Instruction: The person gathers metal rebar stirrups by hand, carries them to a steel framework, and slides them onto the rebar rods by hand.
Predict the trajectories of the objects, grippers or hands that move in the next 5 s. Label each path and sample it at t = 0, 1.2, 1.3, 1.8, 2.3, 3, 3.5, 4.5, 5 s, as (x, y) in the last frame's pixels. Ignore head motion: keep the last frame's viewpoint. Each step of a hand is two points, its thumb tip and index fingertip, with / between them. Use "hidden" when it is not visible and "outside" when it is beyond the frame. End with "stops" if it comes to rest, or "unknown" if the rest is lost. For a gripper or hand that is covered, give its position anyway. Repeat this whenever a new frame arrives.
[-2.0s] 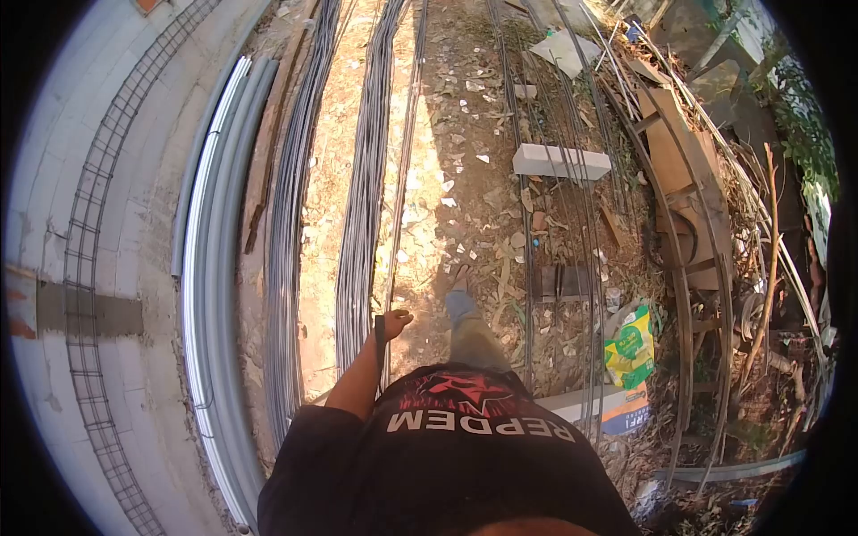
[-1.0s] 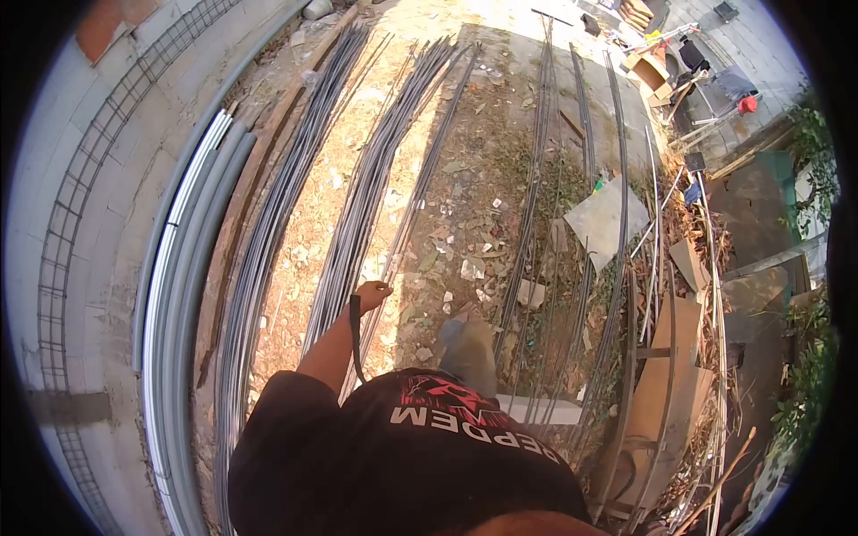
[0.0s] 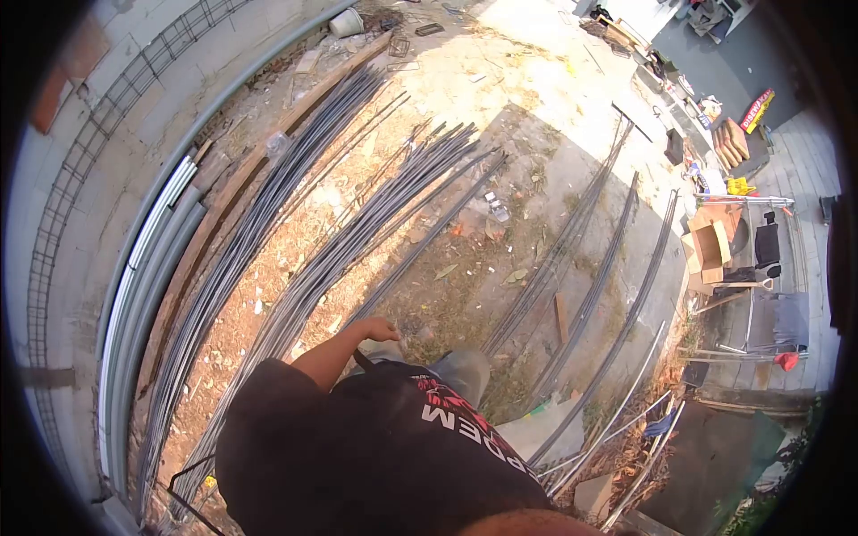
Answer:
left hand: (399, 338)/(394, 329) (549, 97)/(542, 105) (548, 84)/(542, 91) (565, 57)/(559, 63) (546, 55)/(542, 61) (563, 6)/(556, 10) outside/(522, 1) (462, 13)/(456, 17) (443, 20)/(438, 22)
right hand: (477, 426)/(478, 424) (621, 159)/(619, 165) (621, 152)/(619, 158) (621, 53)/(621, 55) (610, 68)/(609, 71) (600, 27)/(599, 29) outside (432, 23)/(429, 24) (430, 28)/(429, 28)

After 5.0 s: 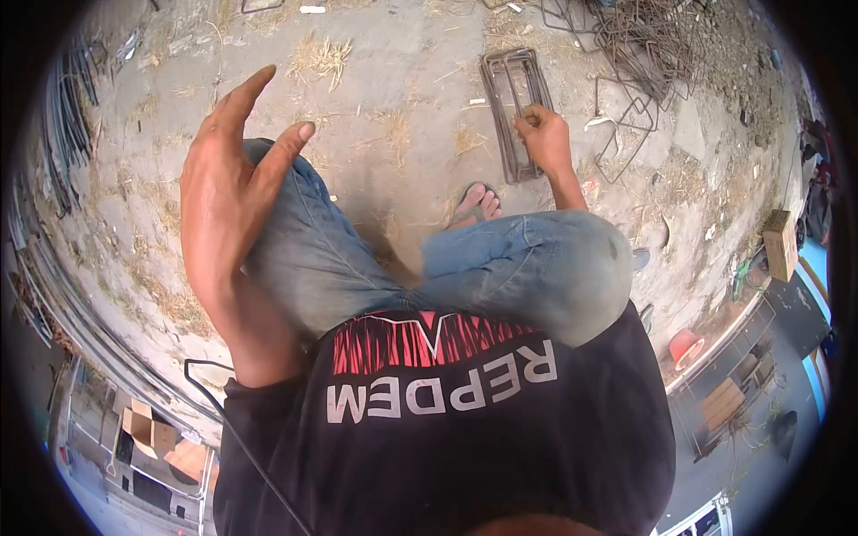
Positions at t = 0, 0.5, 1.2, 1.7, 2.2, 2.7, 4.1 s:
bundle of rectangular rebar stirrups: (519, 110) (521, 108) (525, 107) (527, 105) (527, 105) (537, 106) (485, 54)
left hand: (312, 125)/(280, 74) (383, 92)/(365, 16) (361, 105)/(352, 22) (367, 111)/(347, 27) (361, 100)/(344, 26) (375, 109)/(364, 20) (497, 16)/(492, 29)
right hand: (514, 121)/(522, 119) (507, 120)/(516, 119) (501, 118)/(515, 118) (505, 114)/(516, 112) (497, 118)/(512, 116) (525, 114)/(528, 116) (495, 57)/(491, 55)

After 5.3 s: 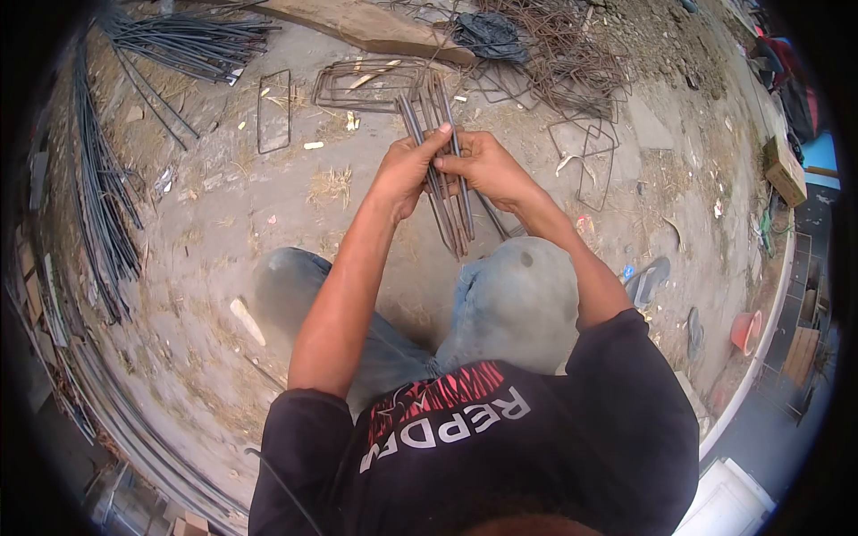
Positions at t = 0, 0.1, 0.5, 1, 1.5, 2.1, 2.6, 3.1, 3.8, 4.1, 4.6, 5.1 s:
bundle of rectangular rebar stirrups: (440, 161) (434, 170) (380, 163) (384, 159) (434, 191) hidden hidden hidden hidden hidden hidden hidden
single thin rebar stirrup: (597, 166) (597, 166) (597, 166) (595, 163) (705, 136) hidden hidden hidden hidden hidden hidden hidden
left hand: (445, 126)/(455, 142) (445, 131)/(455, 150) (351, 116)/(372, 119) (352, 113)/(373, 108) (406, 109)/(433, 114) unknown
right hand: (435, 159)/(434, 160) (427, 166)/(428, 167) (550, 144)/(550, 145) (579, 187)/(579, 193) (758, 172)/(744, 170) unknown

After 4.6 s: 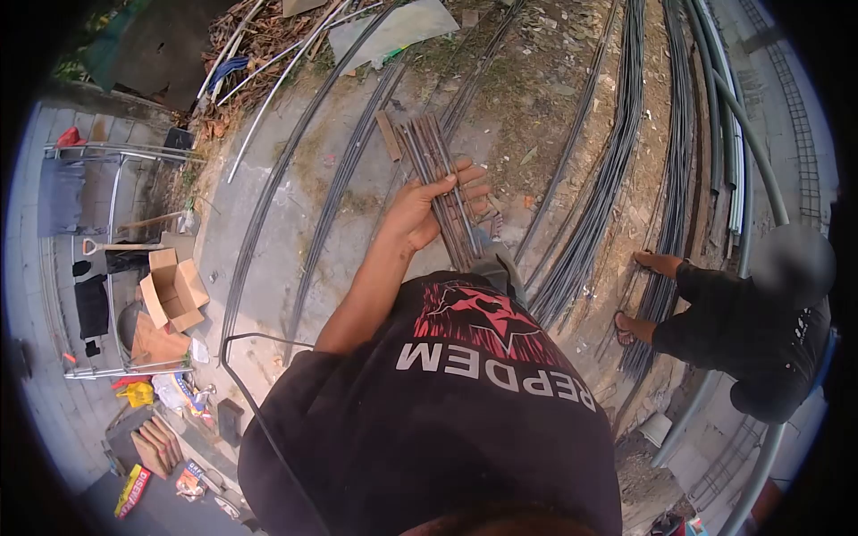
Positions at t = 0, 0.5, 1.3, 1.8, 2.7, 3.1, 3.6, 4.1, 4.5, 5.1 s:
bundle of rectangular rebar stirrups: (440, 190) (580, 32) outside outside outside outside outside outside outside hidden
left hand: (453, 177)/(466, 165) (596, 24)/(598, 31) outside outside outside outside outside outside unknown
right hand: (544, 357)/(537, 363) (596, 18)/(591, 27) outside outside outside outside outside outside unknown

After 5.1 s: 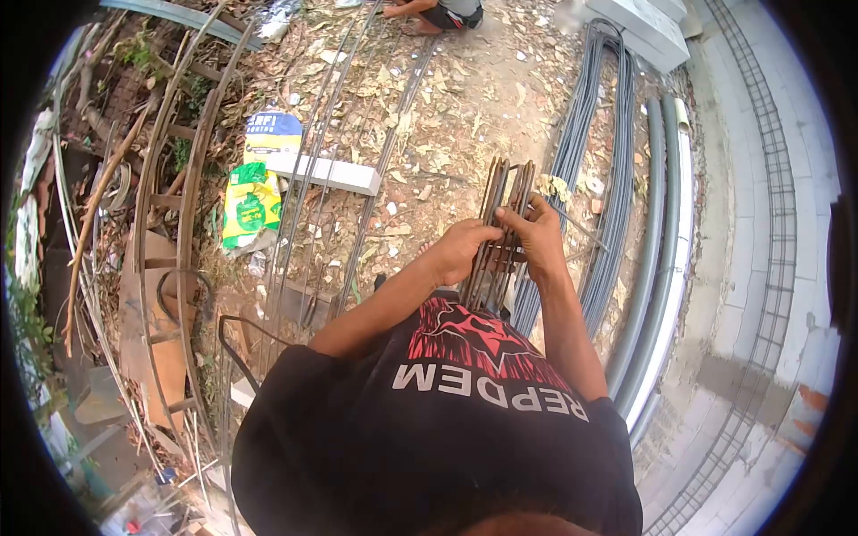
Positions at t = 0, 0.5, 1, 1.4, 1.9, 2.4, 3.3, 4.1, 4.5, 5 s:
bundle of rectangular rebar stirrups: (497, 234) (369, 271) (384, 433) (396, 516) outside outside outside (344, 519) (369, 450) (508, 300)
left hand: (495, 232)/(507, 233) (369, 274)/(373, 257) (382, 433)/(376, 419) (390, 518)/(383, 509) outside outside outside (337, 522)/(343, 514) (370, 448)/(381, 444) (512, 299)/(516, 291)
right hand: (499, 211)/(509, 204) (347, 268)/(345, 253) (369, 448)/(359, 439) (386, 524)/(376, 520) outside outside outside (336, 518)/(338, 513) (364, 448)/(370, 442) (516, 284)/(508, 278)

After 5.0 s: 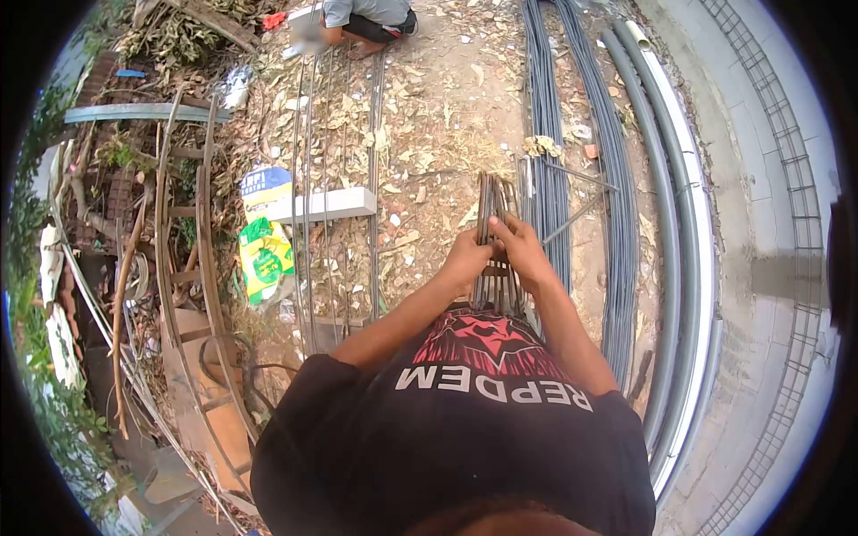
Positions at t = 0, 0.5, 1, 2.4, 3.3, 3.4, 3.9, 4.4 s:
bundle of rectangular rebar stirrups: (496, 241) (472, 48) outside outside outside outside outside outside
left hand: (501, 239)/(504, 231) (467, 33)/(475, 38) outside outside outside outside outside outside
right hand: (492, 218)/(488, 219) (519, 12)/(516, 16) outside outside outside outside outside outside

